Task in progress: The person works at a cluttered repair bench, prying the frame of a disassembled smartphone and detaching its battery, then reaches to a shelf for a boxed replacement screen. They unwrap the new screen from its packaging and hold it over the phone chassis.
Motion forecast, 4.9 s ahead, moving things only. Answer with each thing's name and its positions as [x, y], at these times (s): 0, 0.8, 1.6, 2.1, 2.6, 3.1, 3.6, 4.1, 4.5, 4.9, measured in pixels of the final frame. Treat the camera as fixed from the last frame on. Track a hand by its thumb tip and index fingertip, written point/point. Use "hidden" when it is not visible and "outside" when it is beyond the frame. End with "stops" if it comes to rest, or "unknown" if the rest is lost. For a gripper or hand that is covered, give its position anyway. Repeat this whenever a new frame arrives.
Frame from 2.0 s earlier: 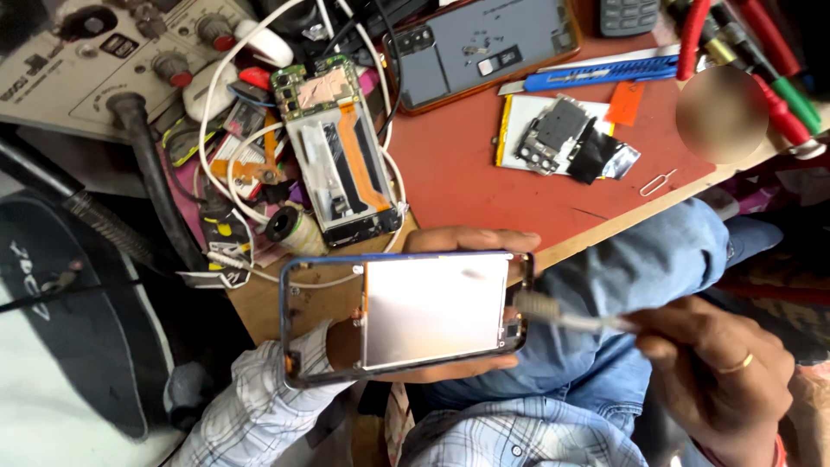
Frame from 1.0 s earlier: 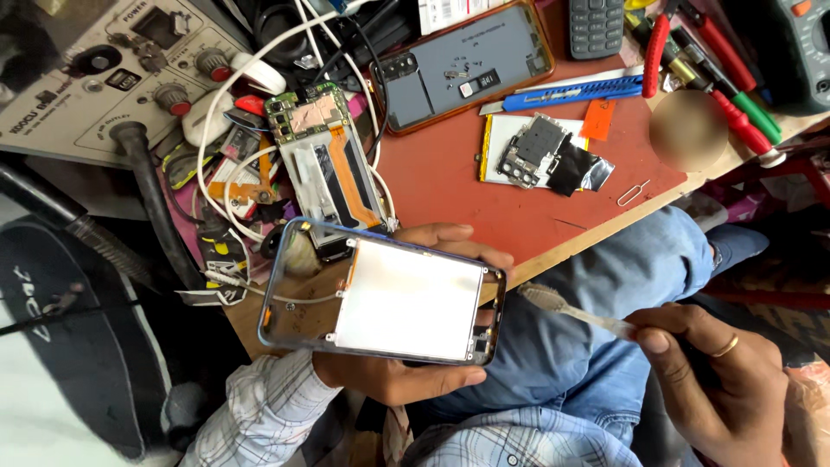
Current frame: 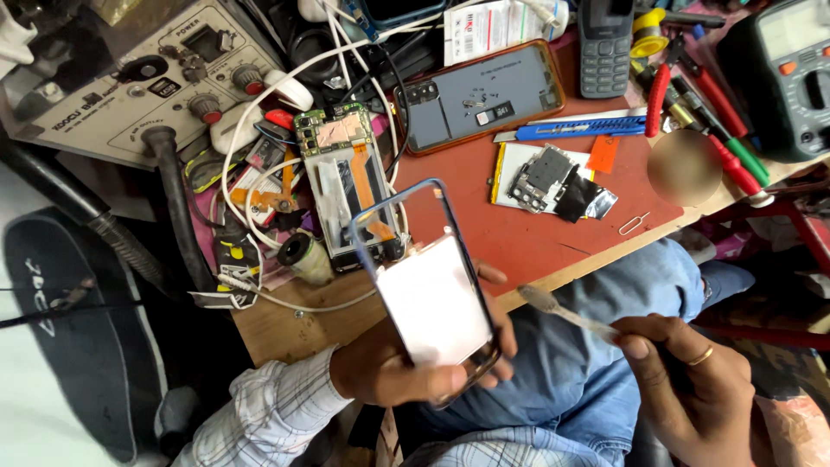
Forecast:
blue phone frame with metal plate: [425, 293] [429, 297] [335, 242] [334, 248] [325, 259] [339, 259] [391, 238] [504, 250] [580, 211] [552, 67]
red and clear toothbrush: [620, 339] [584, 251] [813, 12] [769, 23] stops
left hand: [461, 373]/[498, 284] [448, 356]/[495, 300] [399, 292]/[423, 220] [409, 301]/[424, 229] [423, 310]/[427, 246] [444, 311]/[467, 279] [446, 277]/[459, 251] [502, 314]/[499, 250] [451, 244]/[436, 203] [433, 193]/[414, 162]
right hand: [628, 332]/[618, 324] [602, 260]/[598, 248] [810, 42]/[829, 8] [660, 218]/[662, 187] [587, 269]/[590, 251] [667, 163]/[685, 123] [591, 240]/[599, 216] [543, 296]/[538, 275] [616, 249]/[616, 226] [617, 54]/[615, 29]

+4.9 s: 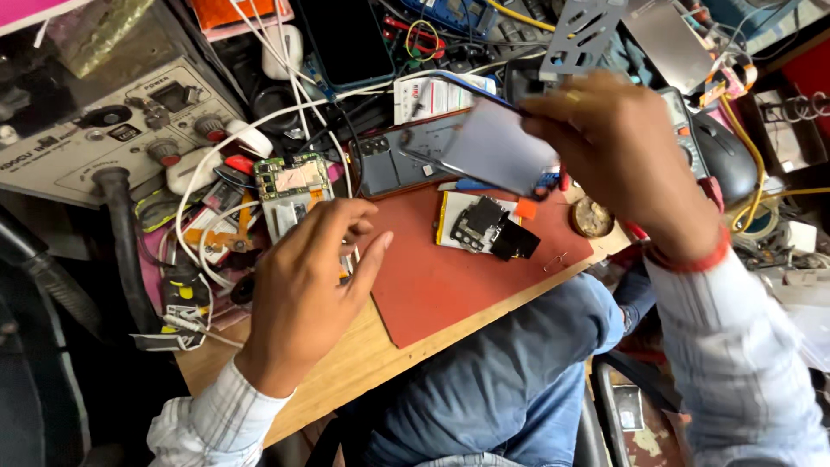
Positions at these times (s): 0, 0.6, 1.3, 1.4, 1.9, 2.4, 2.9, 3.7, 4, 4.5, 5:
blue phone frame with metal plate: [480, 136] [430, 148] [420, 153] stops
black motherboard cover with foil flap: [493, 230] [493, 230] [493, 230] [493, 230] [482, 224] [483, 207] [451, 137] [457, 142] stops
phone chassis with circuit board and orange flex cable: [301, 214] [301, 214] [301, 214] [301, 214] [301, 214] [301, 214] [301, 214] [302, 227] [303, 223] [382, 278] [368, 271]
left hand: [382, 238]/[365, 212] [374, 244]/[348, 218] [371, 245]/[348, 219] [370, 245]/[347, 221] [374, 246]/[353, 215] [379, 249]/[360, 225] [259, 201]/[230, 194] [298, 218]/[233, 171] [290, 220]/[236, 165] [344, 252]/[348, 203] [337, 237]/[348, 202]
right hand: [528, 130]/[526, 111] [443, 110]/[434, 106] [436, 118]/[428, 106] [439, 112]/[430, 93] [475, 247]/[488, 190] [475, 221]/[478, 176] [453, 142]/[449, 100] [498, 264]/[501, 215] [489, 265]/[488, 205] [517, 293]/[525, 255] [475, 258]/[467, 199]

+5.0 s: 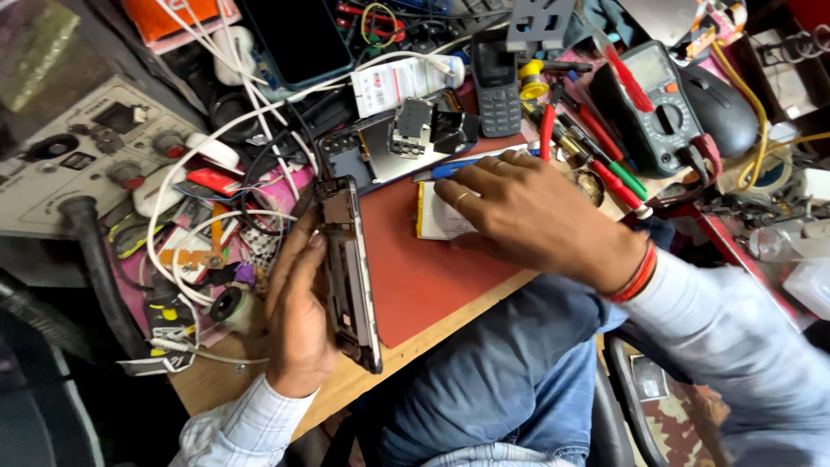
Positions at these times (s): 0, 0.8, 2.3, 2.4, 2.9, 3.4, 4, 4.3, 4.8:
white phone battery with yellow edges: [451, 210] [470, 260] [503, 277] [514, 265] [495, 276] [430, 263] [449, 280] [478, 262] [460, 248]
phone chassis with circuit board and orange flex cable: [350, 272] [359, 284] [327, 271] [328, 270] [375, 247] [372, 246] [386, 247] stops
left hand: [312, 241]/[323, 203] [342, 248]/[370, 208] [330, 250]/[398, 227] [334, 249]/[394, 223] [336, 236]/[340, 200] [343, 241]/[345, 204] [380, 288]/[337, 200] [380, 286]/[336, 199] [393, 273]/[336, 203]
right hand: [459, 247]/[443, 187] [481, 228]/[455, 211] [606, 239]/[474, 227] [591, 268]/[477, 225] [519, 265]/[507, 249] [458, 260]/[450, 245] [472, 264]/[464, 246] [504, 242]/[502, 211] [475, 241]/[479, 207]

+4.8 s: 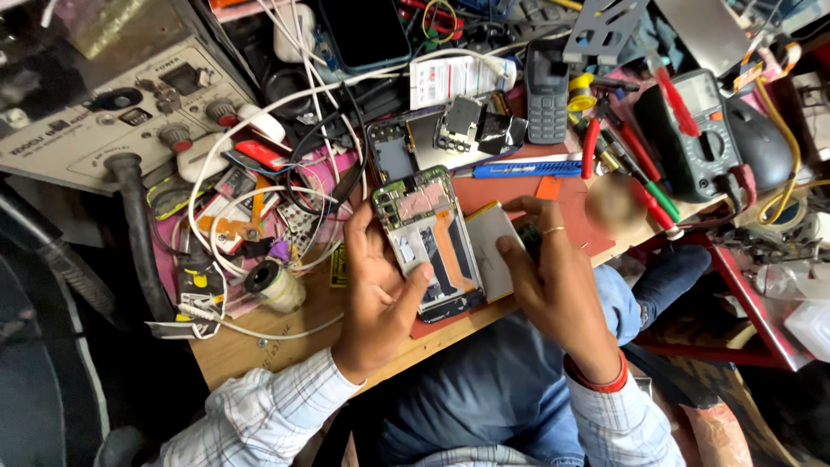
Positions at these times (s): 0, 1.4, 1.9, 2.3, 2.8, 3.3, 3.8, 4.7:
right hand: [508, 245]/[516, 213] outside [503, 261]/[531, 215] [504, 243]/[517, 214] [510, 239]/[521, 220] [519, 242]/[518, 218] [530, 244]/[522, 225] [516, 239]/[530, 210]

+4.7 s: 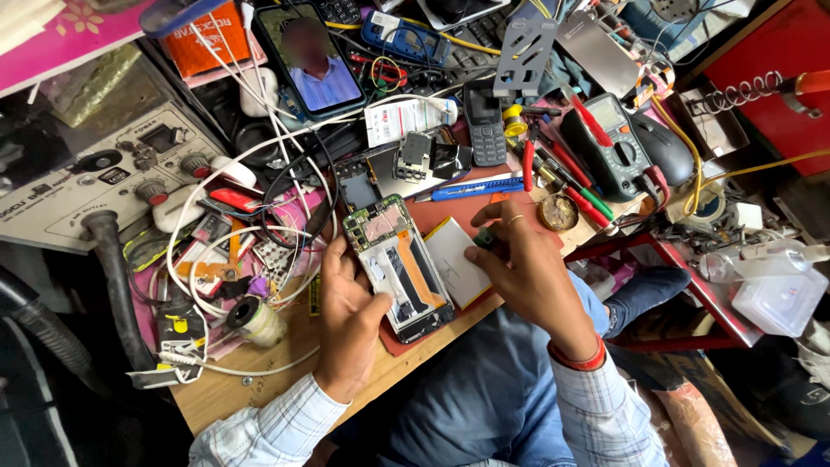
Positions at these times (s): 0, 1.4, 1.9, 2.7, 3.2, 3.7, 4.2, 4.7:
white phone battery with yellow edges: [458, 261] [464, 272] [474, 276] [401, 263] [388, 265] stops
phone chassis with circuit board and orange flex cable: [398, 269] [366, 251] [372, 250] stops
left hand: [388, 295]/[356, 227] [360, 285]/[314, 216] [363, 284]/[327, 215] [367, 283]/[332, 210] [366, 286]/[331, 212] [366, 286]/[330, 212] [366, 287]/[330, 210] [375, 273]/[330, 214]
right hand: [476, 250]/[484, 222] [459, 309]/[478, 241] [467, 297]/[487, 255] [407, 269]/[413, 238] [392, 273]/[410, 229] [393, 272]/[411, 249] [395, 268]/[419, 248] [389, 286]/[402, 252]

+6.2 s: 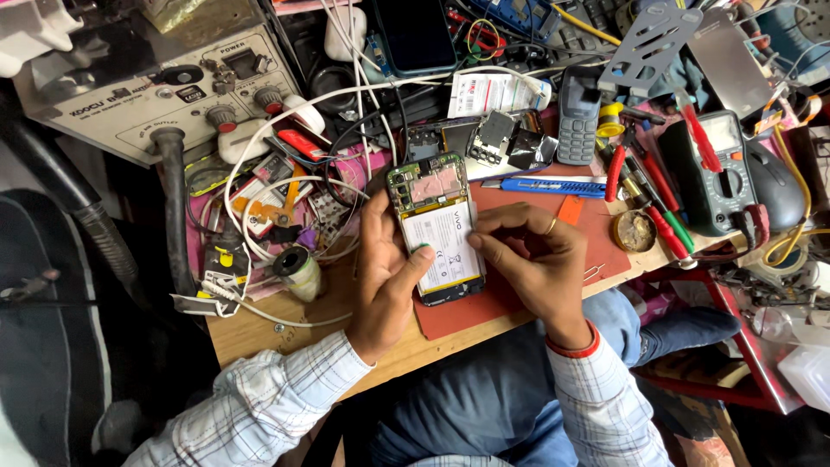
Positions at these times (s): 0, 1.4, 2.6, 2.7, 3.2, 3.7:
white phone battery with yellow edges: [440, 245] [467, 272] [415, 233] [407, 236] [469, 264] [485, 258]
phone chassis with circuit board and orange flex cable: [436, 228] [469, 254] [408, 219] [399, 224] [457, 260] [469, 256]
left hand: [432, 249]/[404, 180] [448, 276]/[464, 250] [390, 218]/[396, 193] [381, 221]/[384, 201] [436, 247]/[436, 222] [446, 237]/[452, 218]
right hand: [479, 240]/[485, 222] [480, 264]/[493, 232] [606, 327]/[633, 287] [652, 345]/[677, 308] outside/[797, 427] outside

